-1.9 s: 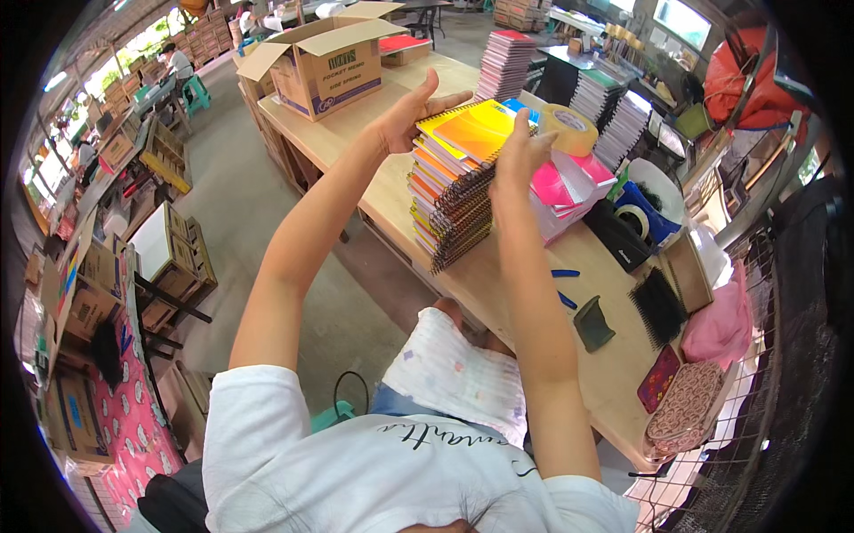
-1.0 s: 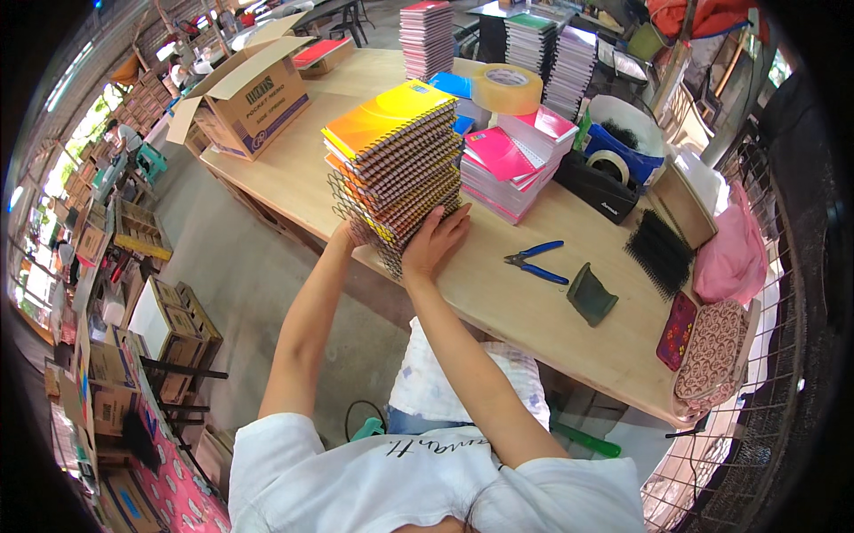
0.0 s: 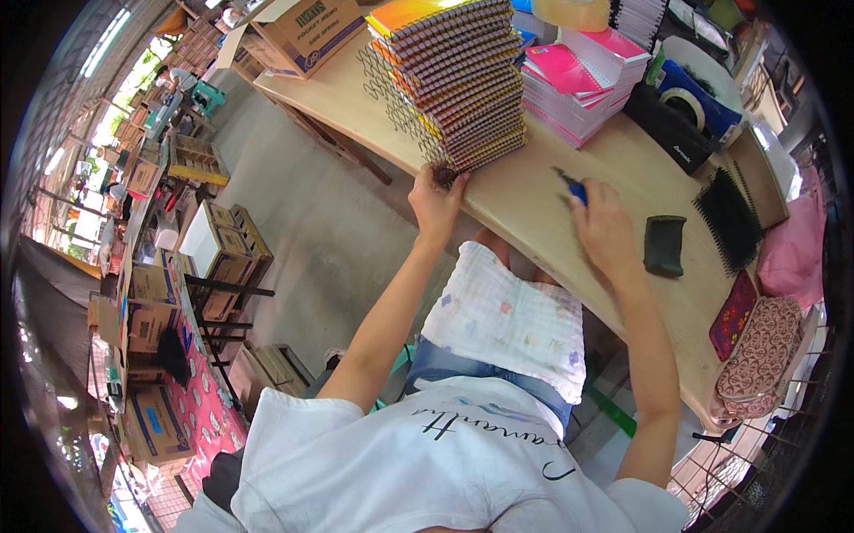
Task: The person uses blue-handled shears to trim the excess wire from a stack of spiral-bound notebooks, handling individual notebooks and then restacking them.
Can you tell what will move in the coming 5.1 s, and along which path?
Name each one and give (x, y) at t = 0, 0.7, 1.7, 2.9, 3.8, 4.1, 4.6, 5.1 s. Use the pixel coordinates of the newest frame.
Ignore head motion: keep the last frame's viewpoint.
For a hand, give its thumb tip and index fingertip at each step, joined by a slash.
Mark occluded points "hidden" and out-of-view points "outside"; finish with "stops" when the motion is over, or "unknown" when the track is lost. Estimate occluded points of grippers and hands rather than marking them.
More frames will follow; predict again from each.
blue-handled shears: (572, 185) (483, 190) (481, 187) (551, 201) (524, 192) (492, 190) (479, 187) (489, 187)
left hand: (468, 177)/(444, 169) (459, 183)/(442, 168) (455, 181)/(448, 174) (444, 196)/(451, 210) (440, 205)/(417, 188) (459, 183)/(446, 166) (455, 177)/(448, 166) (455, 176)/(450, 169)
right hand: (569, 206)/(580, 191) (484, 199)/(504, 178) (483, 194)/(503, 175) (539, 212)/(562, 192) (517, 208)/(538, 190) (492, 202)/(513, 181) (481, 196)/(504, 176) (485, 198)/(508, 185)

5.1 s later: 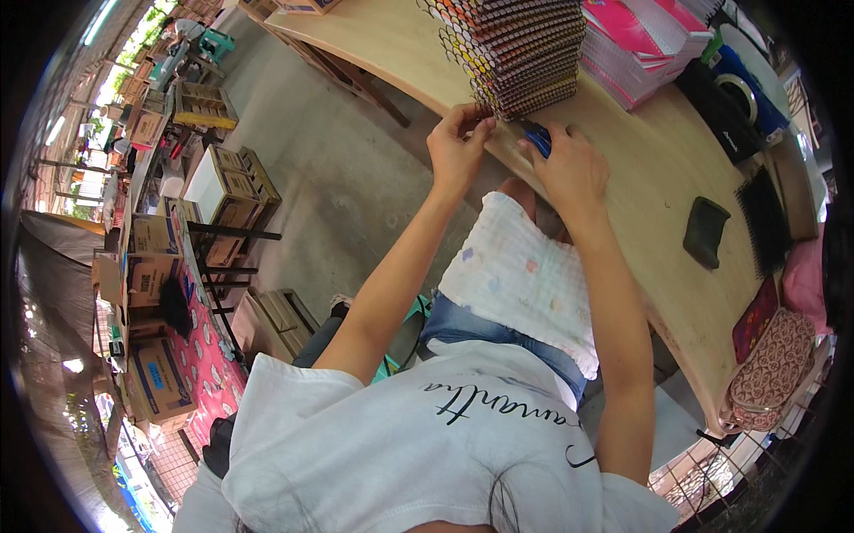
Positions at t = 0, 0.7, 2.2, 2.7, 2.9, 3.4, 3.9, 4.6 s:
blue-handled shears: (535, 135) (528, 127) (520, 120) (528, 117) (525, 115) (523, 112) (528, 108) (526, 99)
left hand: (490, 120)/(484, 112) (489, 115)/(485, 108) (486, 105)/(482, 96) (492, 98)/(486, 90) (489, 96)/(484, 89) (487, 97)/(478, 87) (485, 91)/(476, 82) (487, 82)/(477, 73)
right hand: (523, 147)/(549, 136) (524, 132)/(549, 120) (513, 132)/(541, 124) (519, 121)/(549, 111) (520, 120)/(550, 107) (517, 118)/(549, 109) (523, 114)/(552, 107) (519, 111)/(545, 103)

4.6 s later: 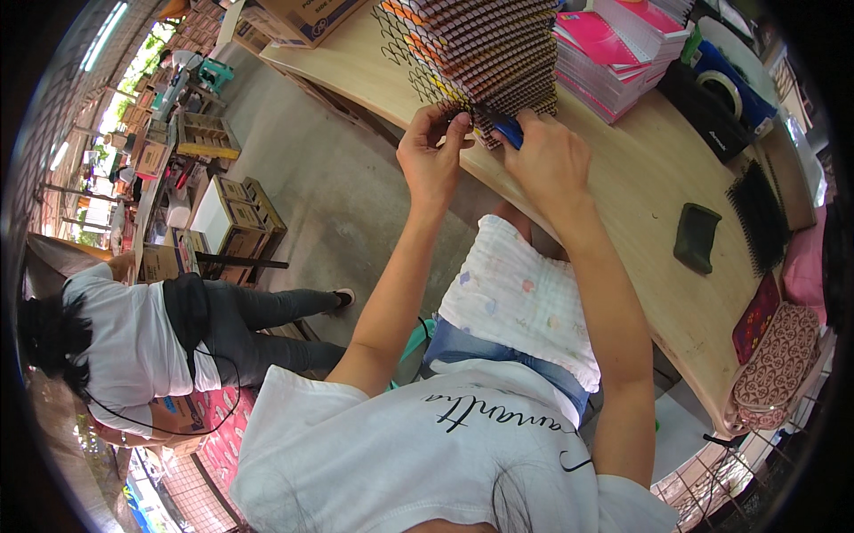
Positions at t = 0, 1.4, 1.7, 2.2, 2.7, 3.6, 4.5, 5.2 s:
blue-handled shears: (504, 127) (503, 115) (600, 137) (762, 254) (512, 121) (517, 112) (492, 102) (494, 95)
left hand: (464, 115)/(455, 106) (458, 107)/(454, 102) (471, 133)/(473, 124) (761, 110)/(741, 63) (447, 107)/(420, 85) (456, 101)/(442, 94) (442, 92)/(433, 82) (437, 85)/(432, 73)
right hand: (498, 140)/(524, 128) (502, 130)/(526, 119) (587, 136)/(602, 130) (755, 237)/(752, 224) (511, 136)/(534, 111) (511, 128)/(536, 112) (492, 113)/(521, 97) (503, 107)/(523, 91)

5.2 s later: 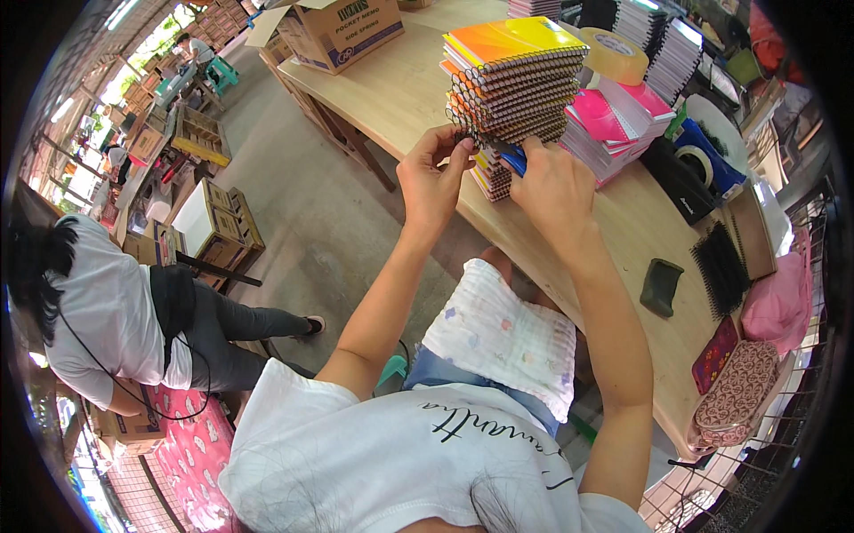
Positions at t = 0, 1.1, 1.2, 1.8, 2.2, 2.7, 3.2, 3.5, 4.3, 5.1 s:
blue-handled shears: (510, 156) (513, 155) (513, 154) (520, 155) (532, 156) (532, 160) (511, 145) (514, 148) (530, 136) (526, 133)
left hand: (467, 141)/(462, 129) (465, 145)/(461, 130) (464, 145)/(460, 130) (456, 145)/(462, 138) (457, 143)/(469, 141) (457, 163)/(473, 165) (474, 130)/(459, 128) (482, 127)/(468, 124) (475, 122)/(463, 124) (476, 117)/(462, 111)
right hand: (515, 167)/(533, 156) (511, 163)/(536, 148) (511, 163)/(537, 147) (517, 167)/(539, 154) (523, 166)/(551, 153) (526, 172)/(552, 157) (510, 158)/(537, 143) (515, 158)/(538, 150) (520, 147)/(551, 137) (524, 149)/(555, 137)

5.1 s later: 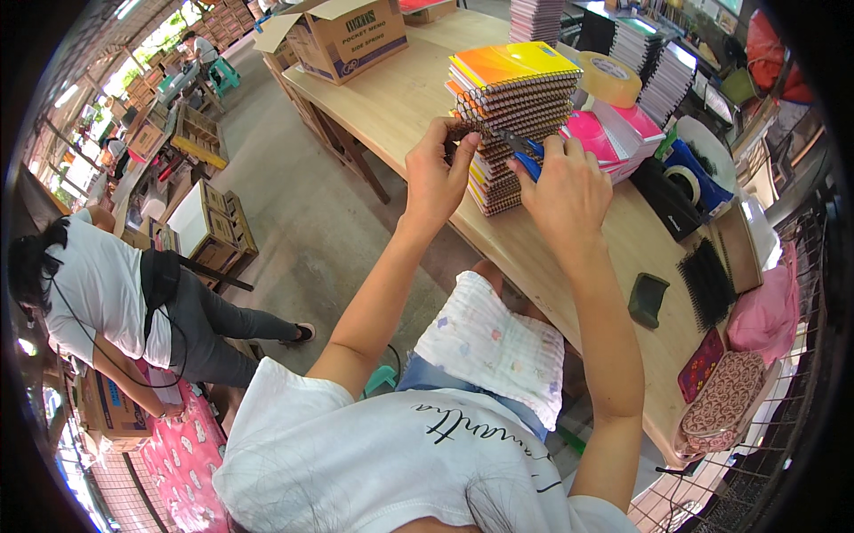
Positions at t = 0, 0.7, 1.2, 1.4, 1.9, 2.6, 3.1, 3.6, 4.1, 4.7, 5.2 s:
blue-handled shears: (522, 152) (513, 154) (536, 160) (567, 188) (675, 313) (657, 266) (516, 152) (511, 148) (525, 141) (523, 131) (531, 123)
left hand: (476, 135)/(463, 129) (470, 131)/(457, 129) (470, 128)/(455, 145) (463, 126)/(466, 156) (622, 173)/(615, 199) (583, 221)/(574, 189) (468, 127)/(456, 110) (471, 128)/(457, 111) (475, 125)/(463, 96) (475, 116)/(469, 89) (470, 110)/(469, 92)
right hand: (519, 166)/(549, 156) (508, 167)/(540, 155) (522, 165)/(554, 163) (547, 190)/(575, 191) (693, 306)/(677, 292) (636, 253)/(647, 243) (507, 162)/(537, 151) (504, 160)/(534, 151) (517, 150)/(549, 145) (513, 142)/(547, 135) (520, 134)/(555, 126)

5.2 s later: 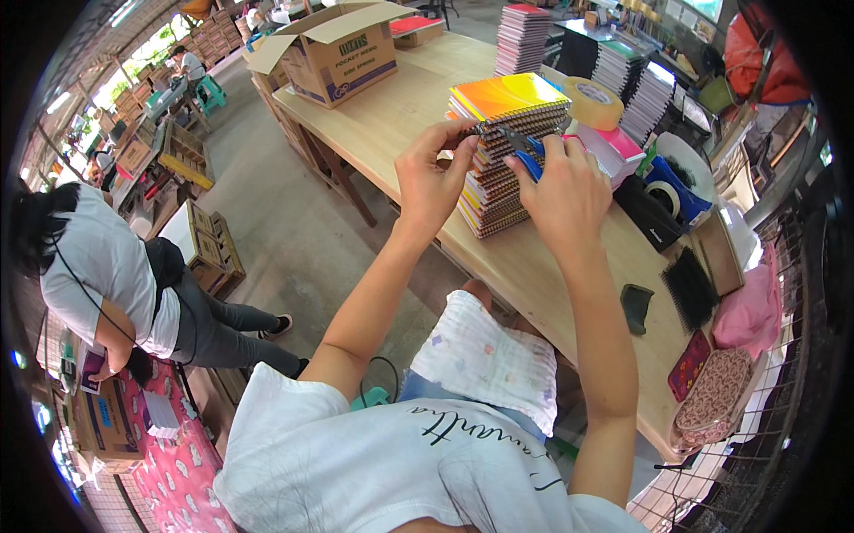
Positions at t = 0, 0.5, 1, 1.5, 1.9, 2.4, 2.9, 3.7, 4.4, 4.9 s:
blue-handled shears: (526, 152) (531, 152) (675, 333) (598, 246) (521, 175) (513, 188) (500, 178) (505, 176) (500, 185) (496, 186)
left hand: (470, 140)/(468, 123) (464, 139)/(461, 122) (699, 169)/(700, 144) (545, 79)/(545, 50) (526, 132)/(539, 86) (524, 130)/(539, 86) (517, 133)/(538, 87) (496, 136)/(537, 85) (502, 146)/(534, 83) (489, 145)/(530, 82)
right hand: (515, 162)/(547, 154) (524, 162)/(554, 158) (692, 334)/(682, 302) (579, 261)/(607, 231) (505, 186)/(535, 161) (500, 169)/(502, 170) (488, 180)/(498, 177) (492, 184)/(518, 168) (485, 196)/(515, 175) (481, 194)/(511, 174)

